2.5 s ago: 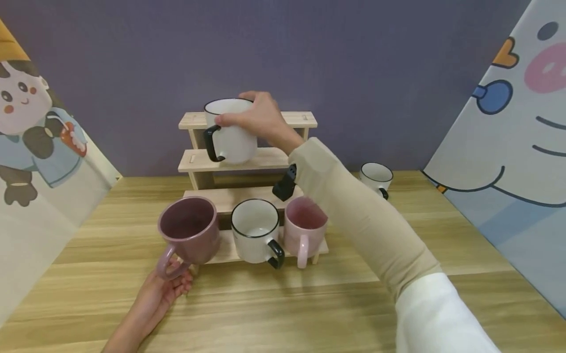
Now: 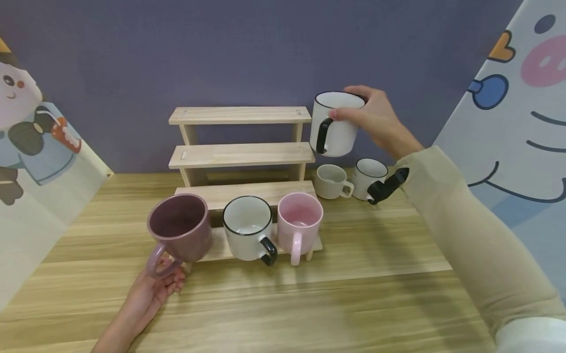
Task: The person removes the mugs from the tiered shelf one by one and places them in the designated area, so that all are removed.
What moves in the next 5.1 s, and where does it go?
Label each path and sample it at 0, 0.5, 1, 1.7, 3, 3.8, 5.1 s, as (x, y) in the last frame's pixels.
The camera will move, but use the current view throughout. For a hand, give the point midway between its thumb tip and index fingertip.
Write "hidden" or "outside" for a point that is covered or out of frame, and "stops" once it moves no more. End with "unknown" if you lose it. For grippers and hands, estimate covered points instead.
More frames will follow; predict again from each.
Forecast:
white mug with black rim and handle: hidden (342, 134) (351, 149) (367, 171) (377, 206) (381, 212) (383, 212)

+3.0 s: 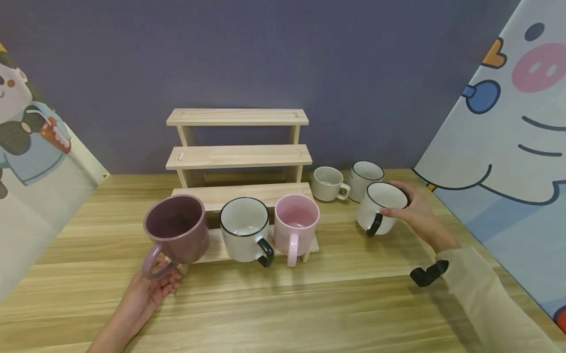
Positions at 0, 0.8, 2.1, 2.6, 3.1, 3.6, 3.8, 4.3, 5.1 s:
right hand: (389, 197) (392, 204) (396, 203) (404, 193) (388, 192) (361, 196) (352, 197) (328, 201) (303, 214)

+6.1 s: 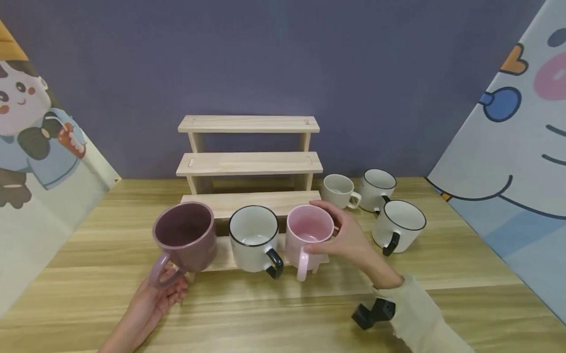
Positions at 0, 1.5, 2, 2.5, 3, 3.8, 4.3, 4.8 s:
light pink mug: (309, 237) (351, 225) stops
right hand: (310, 226) (356, 212) (357, 209) (359, 210) (360, 209) (360, 209) (362, 201) (344, 195)

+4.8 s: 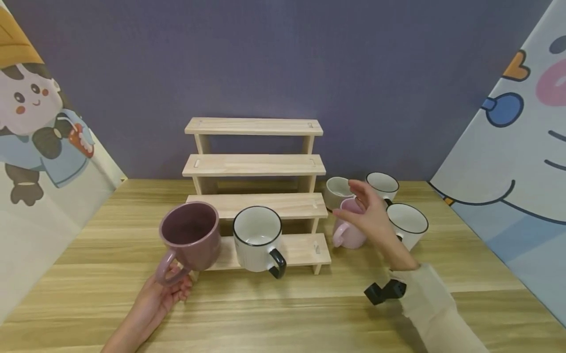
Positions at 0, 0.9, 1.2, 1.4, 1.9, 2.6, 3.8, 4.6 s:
white mug with black rim and handle: (258, 238) (258, 238) (258, 238) (258, 238) (258, 238) (258, 238) (258, 240) (271, 248)
right hand: (346, 197) (315, 196) (305, 196) unknown

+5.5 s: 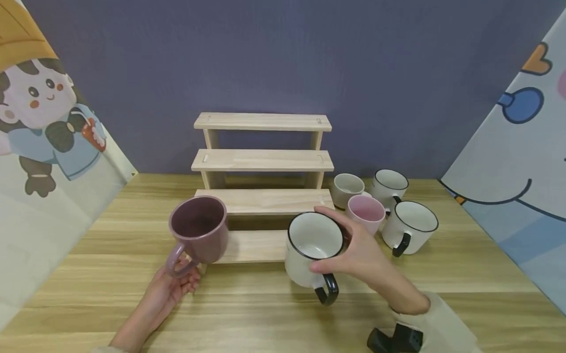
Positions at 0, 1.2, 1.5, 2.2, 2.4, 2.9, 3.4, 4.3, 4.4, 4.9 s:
white mug with black rim and handle: (314, 250) (369, 265) (381, 267) (418, 271) (426, 272) (439, 272) stops
right hand: (316, 237) (375, 252) (388, 255) (429, 258) (437, 258) (451, 259) stops

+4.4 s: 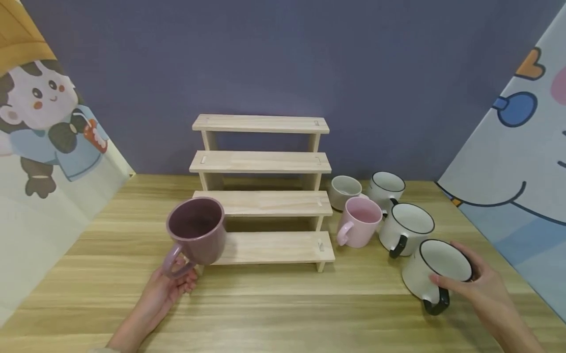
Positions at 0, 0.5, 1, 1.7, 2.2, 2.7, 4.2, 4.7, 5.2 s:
right hand: (447, 259) (445, 259) (447, 258) (448, 254) (449, 241) (422, 228) (308, 214) (277, 213) (252, 213)

